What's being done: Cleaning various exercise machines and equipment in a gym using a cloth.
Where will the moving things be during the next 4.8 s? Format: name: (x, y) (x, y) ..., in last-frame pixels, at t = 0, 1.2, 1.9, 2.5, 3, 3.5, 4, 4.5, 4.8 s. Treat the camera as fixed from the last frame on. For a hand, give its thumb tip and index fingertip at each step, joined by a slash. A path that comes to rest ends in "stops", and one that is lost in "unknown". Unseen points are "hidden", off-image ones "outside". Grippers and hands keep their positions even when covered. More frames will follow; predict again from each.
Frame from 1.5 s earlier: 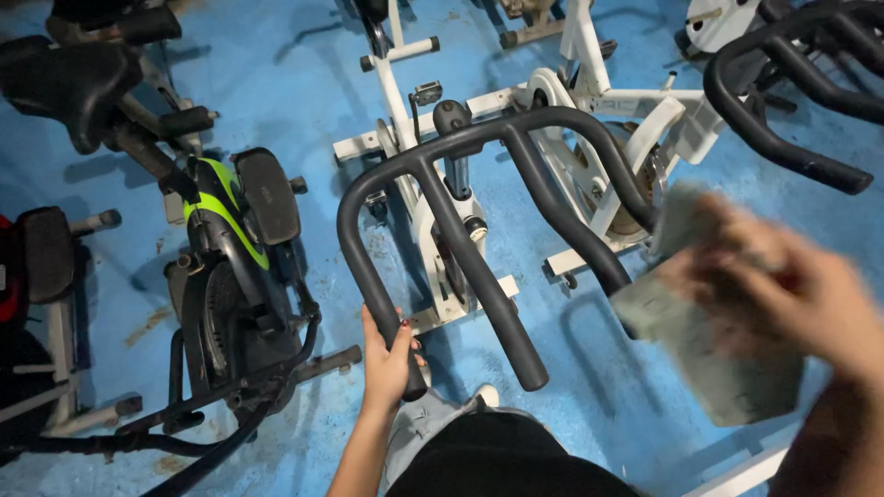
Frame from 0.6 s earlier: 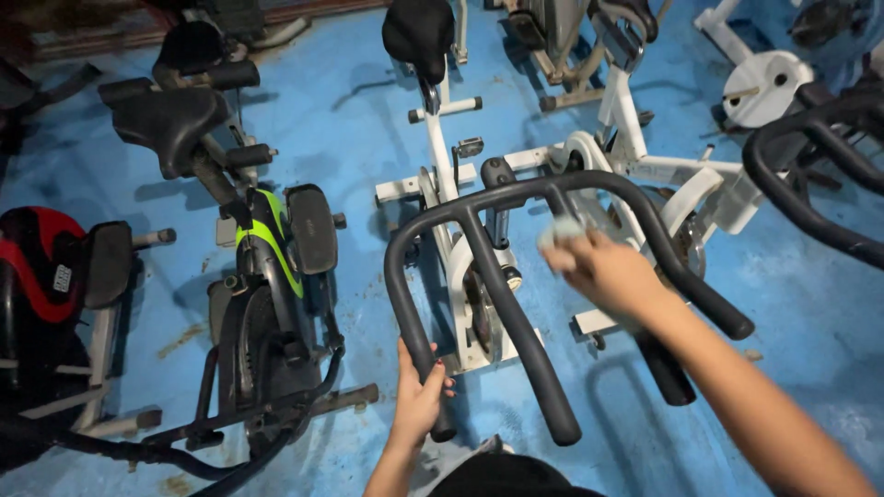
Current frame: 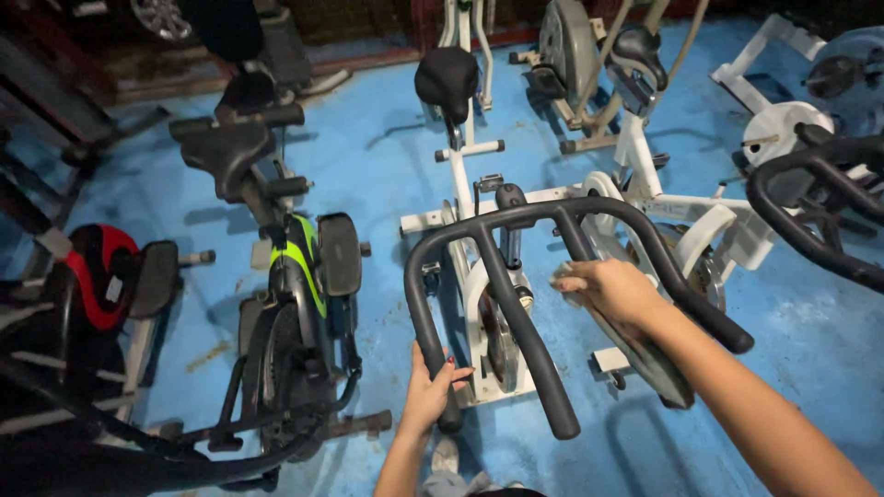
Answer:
gray-green patterned cloth: (624, 331) (601, 300) (570, 281) (559, 250) (580, 239) (591, 293) (458, 230) (439, 262) (424, 315)
left hand: (451, 360)/(436, 341) (439, 346)/(411, 327) (434, 341)/(410, 315) (440, 336)/(428, 321) (451, 310)/(436, 295) (442, 296)/(428, 282) (446, 256)/(425, 235) (422, 314)/(399, 292) (398, 334)/(371, 313)
right hand: (569, 292)/(564, 271) (606, 326)/(597, 302) (602, 317)/(576, 288) (582, 277)/(566, 266) (594, 252)/(583, 240) (627, 312)/(608, 283) (474, 266)/(447, 230) (449, 274)/(449, 253) (421, 335)/(407, 306)

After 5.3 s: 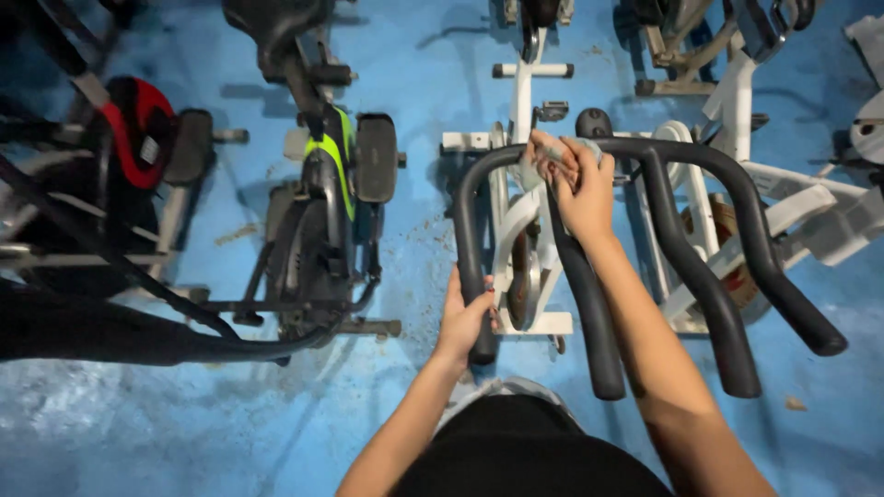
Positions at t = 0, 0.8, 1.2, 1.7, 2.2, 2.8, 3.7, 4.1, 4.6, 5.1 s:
gray-green patterned cloth: (552, 159) (581, 92) (584, 231) (543, 140) (560, 229) (590, 225) (617, 247) (626, 224) (615, 232) (619, 277)
left hand: (493, 294)/(464, 264) (501, 228)/(483, 194) (484, 253)/(462, 221) (481, 255)/(457, 228) (484, 297)/(456, 269) (502, 263)/(464, 218) (608, 194)/(566, 173) (652, 255)/(584, 217) (628, 166)/(591, 189) (637, 270)/(574, 239)
right hand: (560, 170)/(566, 143) (577, 118)/(584, 86) (572, 271)/(576, 237) (536, 162)/(538, 132) (556, 249)/(568, 251) (615, 266)/(608, 262) (717, 219)/(734, 180) (722, 200)/(714, 160) (729, 195)/(707, 174) (718, 185)/(692, 170)

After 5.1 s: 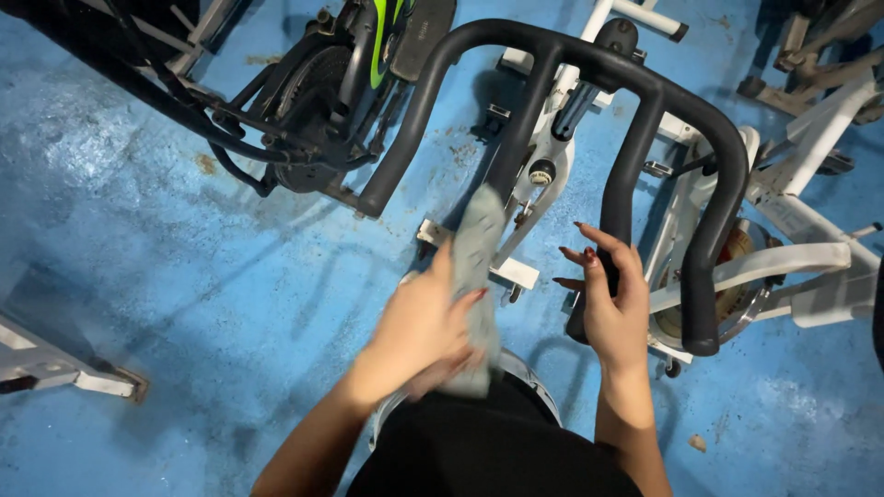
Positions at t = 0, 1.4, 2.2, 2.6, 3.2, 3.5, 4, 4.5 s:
gray-green patterned cloth: (471, 297) (397, 159) (403, 203) (397, 167) (389, 236) (402, 150) (458, 32) (431, 142)
left hand: (488, 298)/(452, 242) (420, 160)/(376, 163) (391, 162)/(366, 178) (446, 62)/(415, 61) (424, 168)/(390, 137) (446, 73)/(424, 61) outside (449, 127)/(406, 110)
right hand: (595, 254)/(582, 229) (606, 237)/(590, 217) (602, 246)/(586, 228) (588, 252)/(573, 235) (597, 252)/(583, 234) (584, 258)/(570, 243) (618, 195)/(598, 183) (637, 243)/(615, 224)

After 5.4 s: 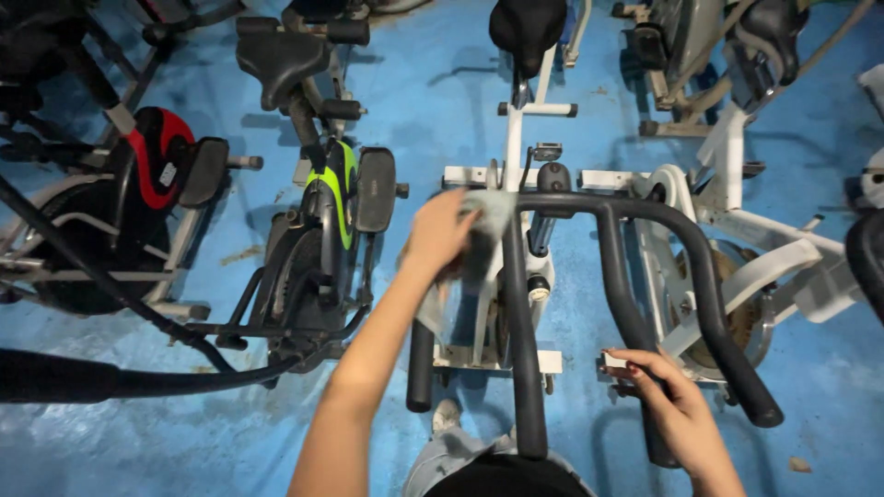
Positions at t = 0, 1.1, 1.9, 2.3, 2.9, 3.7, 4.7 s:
gray-green patterned cloth: (463, 248) (458, 270) (863, 463) (747, 466) (653, 430) (632, 330) (606, 335)
left hand: (479, 213)/(466, 192) (451, 237)/(442, 243) outside (537, 422)/(534, 365) (510, 423)/(469, 350) (502, 407)/(468, 342) (502, 441)/(457, 371)
right hand: (636, 370)/(614, 355) (610, 402)/(588, 386) (815, 350)/(783, 338) (724, 494)/(717, 480) (652, 372)/(676, 358) (631, 309)/(644, 291) (615, 311)/(614, 290)

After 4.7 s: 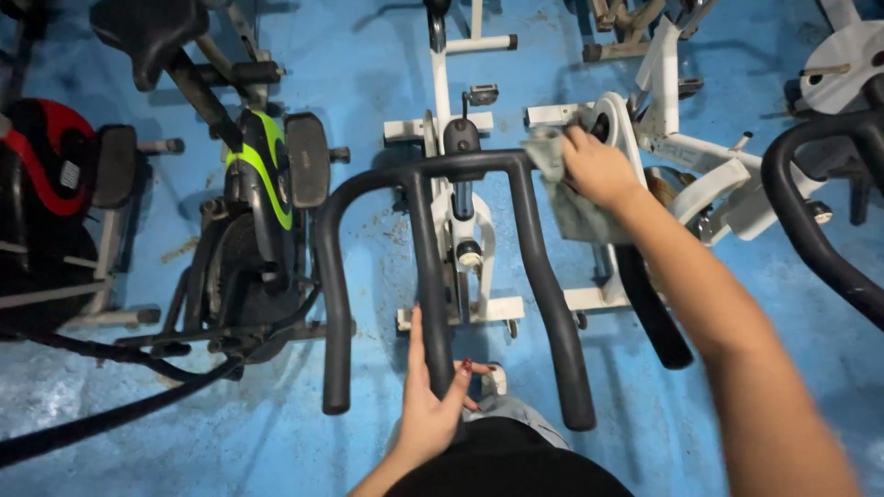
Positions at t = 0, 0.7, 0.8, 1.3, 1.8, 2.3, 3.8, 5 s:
gray-green patterned cloth: (573, 193) (659, 354) (660, 344) (683, 391) (554, 333) (555, 350) (522, 293) (523, 263)
left hand: (469, 361)/(414, 307) (468, 350)/(412, 298) (469, 351)/(412, 300) (467, 346)/(412, 295) (471, 348)/(416, 297) (468, 335)/(414, 284) (464, 332)/(413, 277) (471, 344)/(418, 291)
right hand: (577, 164)/(570, 141) (653, 284)/(650, 299) (677, 301)/(693, 334) (747, 462)/(729, 436) (527, 280)/(550, 274) (533, 290)/(544, 283) (563, 248)/(545, 232) (528, 230)/(524, 224)

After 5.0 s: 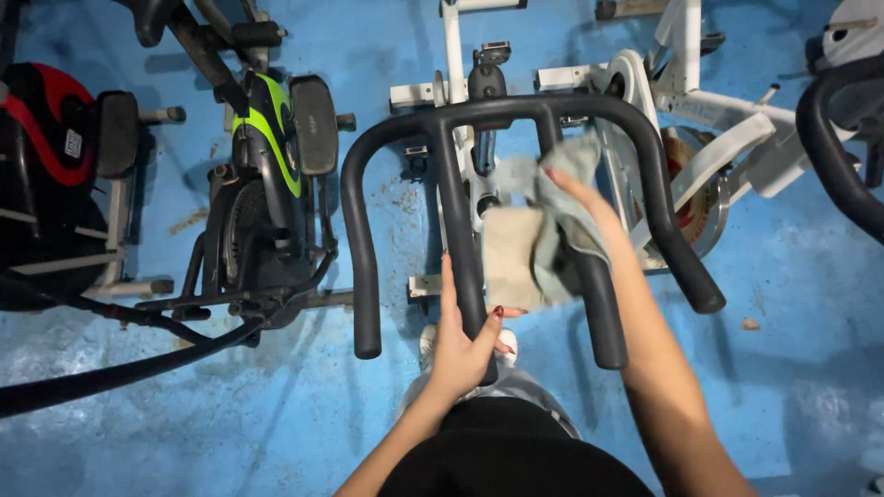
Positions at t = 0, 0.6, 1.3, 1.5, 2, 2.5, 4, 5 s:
gray-green patterned cloth: (546, 232) (637, 369) (486, 131) (472, 123) (645, 141) (541, 120) (616, 181) (719, 342)
left hand: (499, 309)/(444, 257) (484, 314)/(429, 261) (487, 334)/(436, 277) (492, 334)/(440, 275) (483, 326)/(431, 268) (483, 336)/(431, 276) (473, 322)/(423, 265) (483, 313)/(429, 259)
right hand: (552, 197)/(547, 192) (619, 360)/(618, 364) (441, 154)/(417, 129) (419, 165)/(381, 134) (636, 108)/(639, 125) (507, 102)/(531, 124) (605, 180)/(626, 150) (682, 286)/(674, 281)

